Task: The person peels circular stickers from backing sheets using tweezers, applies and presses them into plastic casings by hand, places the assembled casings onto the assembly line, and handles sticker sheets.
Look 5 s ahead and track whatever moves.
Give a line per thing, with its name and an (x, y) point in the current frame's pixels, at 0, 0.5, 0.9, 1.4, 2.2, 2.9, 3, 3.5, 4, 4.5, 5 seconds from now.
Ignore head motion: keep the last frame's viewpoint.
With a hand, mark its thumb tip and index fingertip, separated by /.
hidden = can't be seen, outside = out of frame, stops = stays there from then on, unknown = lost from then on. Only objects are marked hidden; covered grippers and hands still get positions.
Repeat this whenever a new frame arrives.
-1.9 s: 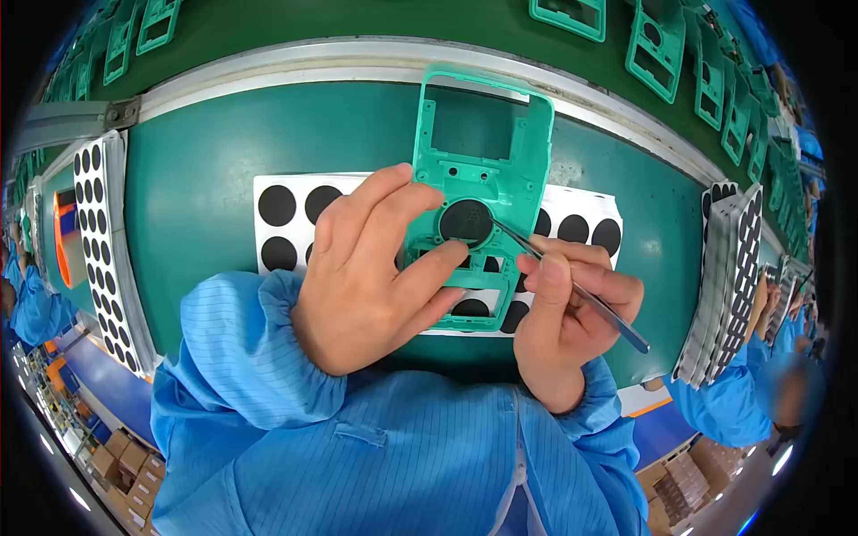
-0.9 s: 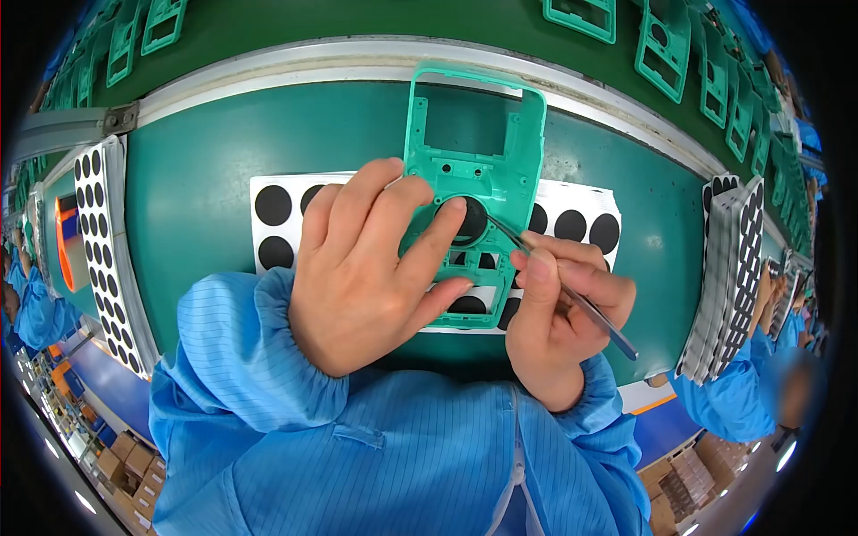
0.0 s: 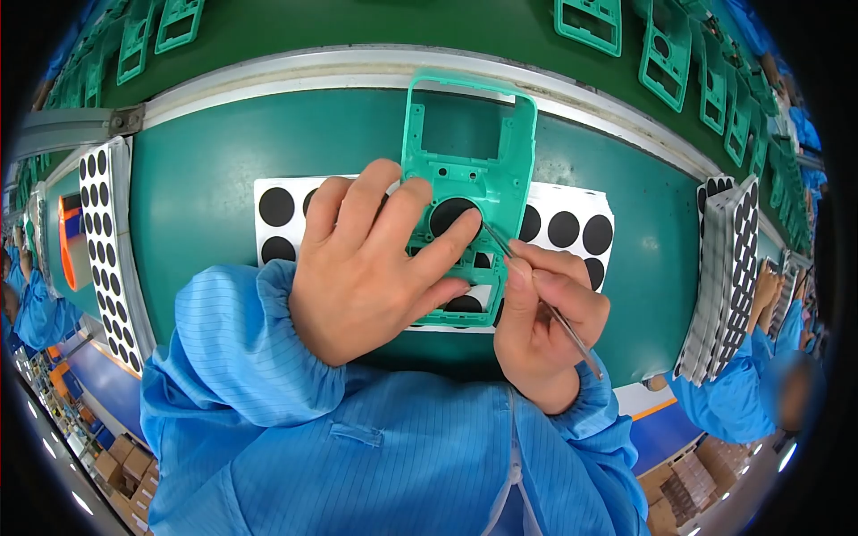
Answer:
metal tweezers: (543, 299) (660, 289) (657, 279) (634, 314) (630, 308) (647, 375) (673, 383) (630, 238) (618, 237) (618, 234) (634, 258)
green plastic casing: (465, 201) (462, 196) outside outside stops
green plastic casing: hidden hidden hidden outside outside outside outside outside outside outside (450, 186)
black ring sticker: (454, 221) (455, 207) outside outside stops
left hand: (447, 292)/(470, 218) (393, 263)/(466, 217) outside (508, 275)/(543, 235) (516, 340)/(558, 324) (521, 355)/(569, 329) (513, 358)/(563, 330) outside outside (146, 12)/(144, 9) (373, 246)/(404, 170)
right hand: (498, 273)/(537, 274) (670, 282)/(671, 281) (657, 267)/(663, 270) (617, 311)/(630, 305) (608, 308)/(616, 305) (628, 386)/(625, 380) (661, 387)/(661, 380) (633, 224)/(628, 228) (636, 226)/(635, 234) (627, 223)/(629, 232) (655, 242)/(649, 253)

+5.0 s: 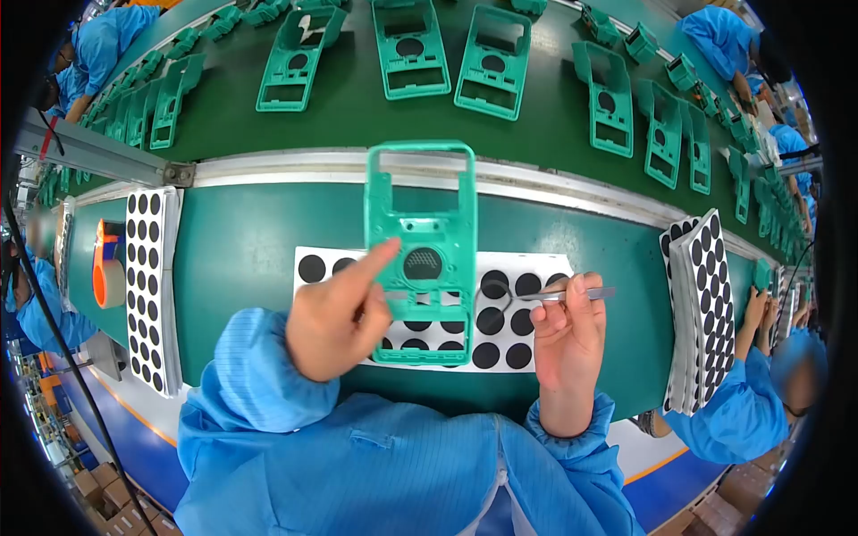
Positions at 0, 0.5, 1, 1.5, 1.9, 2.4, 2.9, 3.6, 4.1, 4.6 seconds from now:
metal tweezers: (563, 295) (517, 298) (505, 301) (501, 299) (501, 299) (511, 307) (512, 304) (511, 304) (509, 303) (508, 311)
green plastic casing: (421, 255) (429, 269) (430, 270) (427, 270) (426, 269) (433, 269) stops
black ring sticker: (493, 295) (427, 282) (421, 281) (418, 280) (416, 280) (426, 277) stops
left hand: (369, 292)/(387, 242) (394, 324)/(395, 301) (397, 334)/(391, 304) (394, 333)/(391, 302) (392, 333)/(392, 302) (392, 331)/(394, 301) (393, 332)/(402, 304) (393, 333)/(402, 303) (397, 332)/(410, 296) (401, 330)/(414, 291)
right hand: (579, 280)/(576, 289) (514, 284)/(528, 288) (500, 288)/(516, 289) (494, 286)/(513, 288) (493, 287)/(513, 288) (517, 296)/(535, 297) (507, 288)/(527, 291) (504, 289)/(526, 292) (501, 288)/(516, 293) (498, 301)/(524, 300)

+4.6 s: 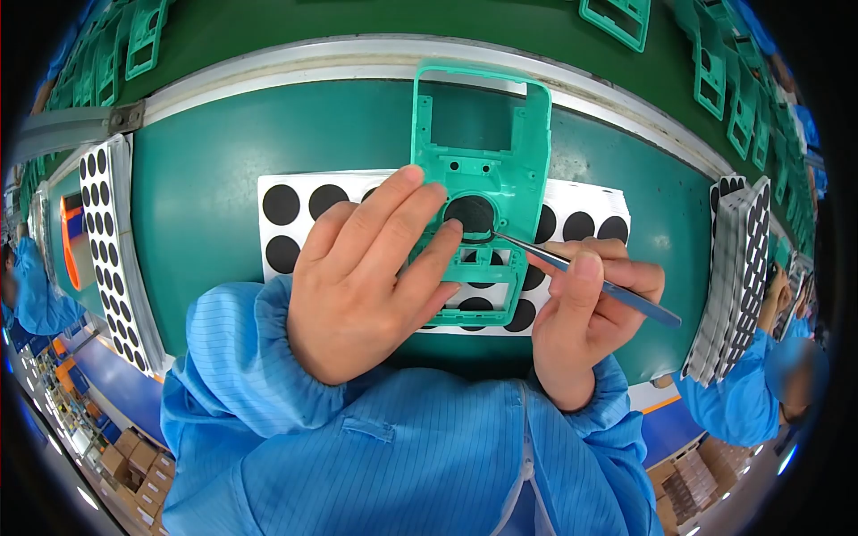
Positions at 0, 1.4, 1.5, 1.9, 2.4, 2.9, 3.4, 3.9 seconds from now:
metal tweezers: (587, 277) (581, 274) (580, 271) (586, 266) (578, 283) (565, 289) (563, 287) (557, 291)
left hand: (427, 288)/(449, 236) (444, 289)/(449, 234) (444, 289)/(449, 234) (442, 289)/(450, 233) stops
right hand: (574, 262)/(608, 264) (571, 259)/(601, 255) (568, 256)/(600, 253) (564, 248)/(597, 246) (542, 263)/(586, 262) (537, 274)/(584, 277) (525, 266)/(563, 265) (514, 271)/(555, 262)

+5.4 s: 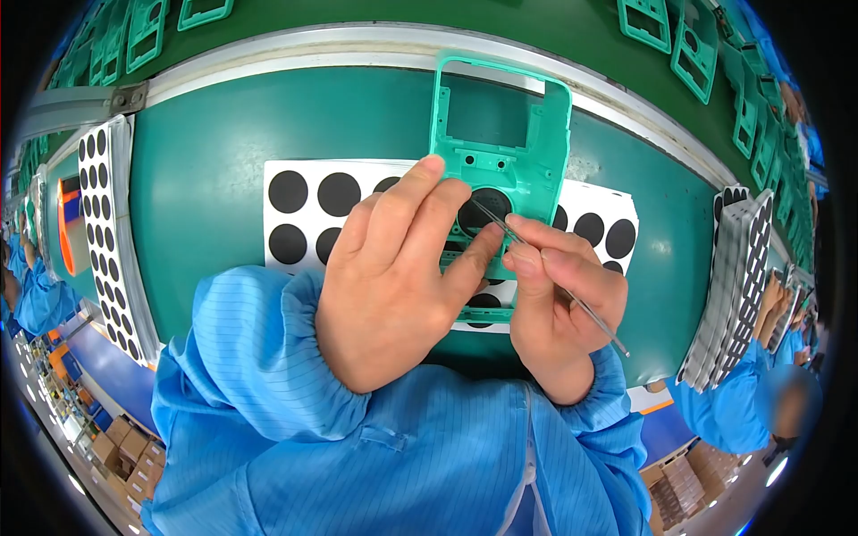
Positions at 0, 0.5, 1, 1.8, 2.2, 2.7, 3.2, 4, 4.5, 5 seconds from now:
metal tweezers: (550, 276) (554, 277) (553, 275) (653, 271) (685, 263) (657, 310) (700, 282) (666, 253) (672, 246) (634, 303)
green plastic casing: (495, 192) (494, 192) (496, 193) (509, 198) outside outside stops
black ring sticker: (484, 212) (483, 213) (486, 214) (498, 216) outside outside stops
white sheet of black circular stickers: (449, 245) (449, 245) (449, 245) (449, 245) (449, 245) (449, 245) (468, 232) (415, 233) stops
left hand: (450, 275)/(473, 242) (455, 274)/(476, 238) (458, 281)/(481, 240) (462, 281)/(499, 233) outside (522, 339)/(597, 316) (526, 348)/(577, 331) (564, 306)/(606, 255) unknown
right hand: (505, 260)/(545, 252) (513, 257)/(550, 250) (510, 257)/(551, 250) (646, 260)/(654, 262) (700, 264)/(696, 261) (658, 300)/(664, 298) (705, 272)/(702, 272) (656, 244)/(660, 242) (667, 233)/(666, 236) (605, 294)/(638, 303)

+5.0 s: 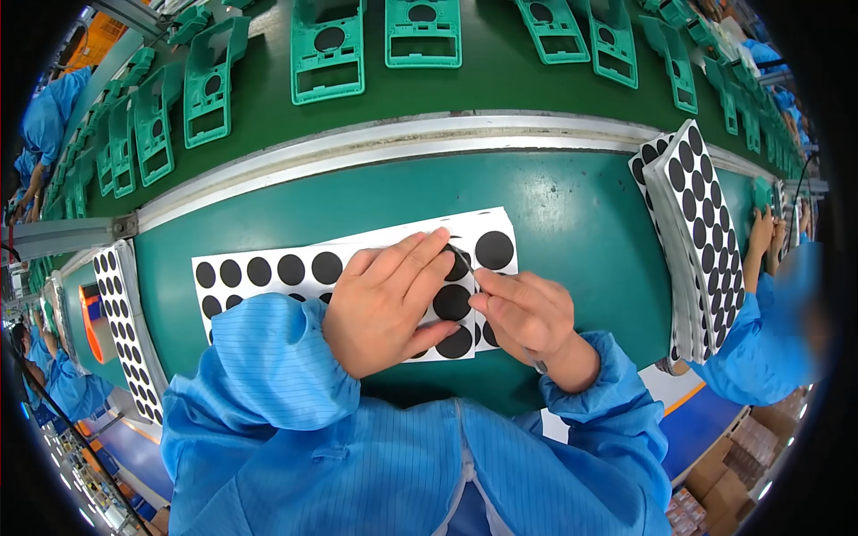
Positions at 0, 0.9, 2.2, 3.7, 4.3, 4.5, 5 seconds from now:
metal tweezers: (499, 306) (574, 270) (557, 309) (488, 363) (486, 361) (487, 360) (508, 382)
left hand: (444, 328)/(457, 262) (495, 340)/(510, 266) (471, 355)/(489, 277) (429, 346)/(465, 282) (429, 351)/(452, 285) (426, 355)/(445, 290) (424, 360)/(439, 291)
right hand: (468, 305)/(497, 304) (555, 269)/(555, 264) (543, 304)/(551, 307) (479, 377)/(493, 358) (474, 379)/(495, 369) (468, 376)/(483, 360) (479, 393)/(506, 393)

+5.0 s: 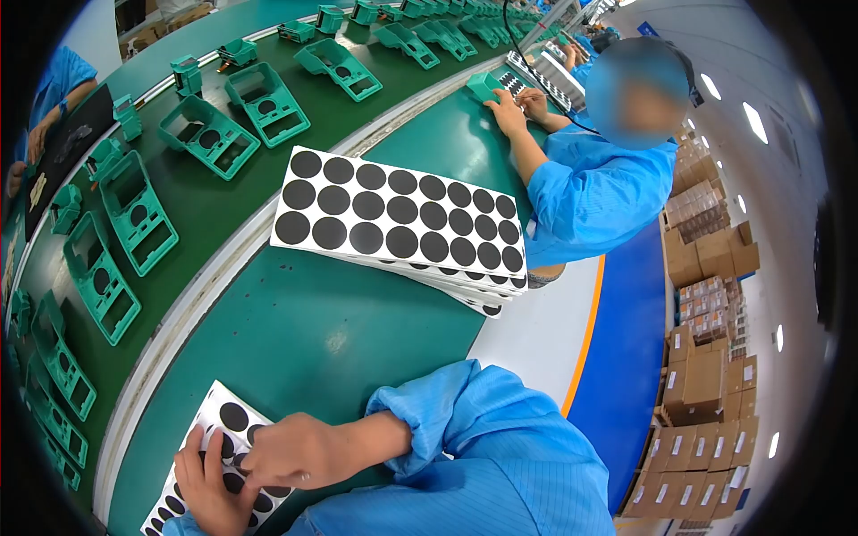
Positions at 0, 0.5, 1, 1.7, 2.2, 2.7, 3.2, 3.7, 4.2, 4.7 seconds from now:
metal tweezers: (273, 469) (251, 381) (243, 386) (237, 392) (234, 396) (232, 396) (230, 397) (241, 378) (244, 373) (248, 367)
black ring sticker: hidden (216, 465) (209, 456) (204, 461) (201, 463) (200, 467) (200, 468) (218, 436) (223, 428) (214, 437)
left hand: (261, 480)/(216, 440) (258, 487)/(211, 444) (242, 494)/(206, 453) (237, 500)/(203, 460) (264, 526)/(214, 472) (182, 491)/(133, 447) (92, 407)/(66, 383) (106, 374)/(78, 347) (104, 340)/(81, 313) (58, 371)/(57, 361)
right hand: (261, 486)/(276, 476) (232, 382)/(247, 383) (226, 377)/(238, 383) (221, 384)/(233, 390) (217, 390)/(227, 396) (214, 392)/(226, 397) (213, 393)/(224, 400) (232, 373)/(243, 372) (234, 366)/(246, 365) (233, 365)/(242, 368)

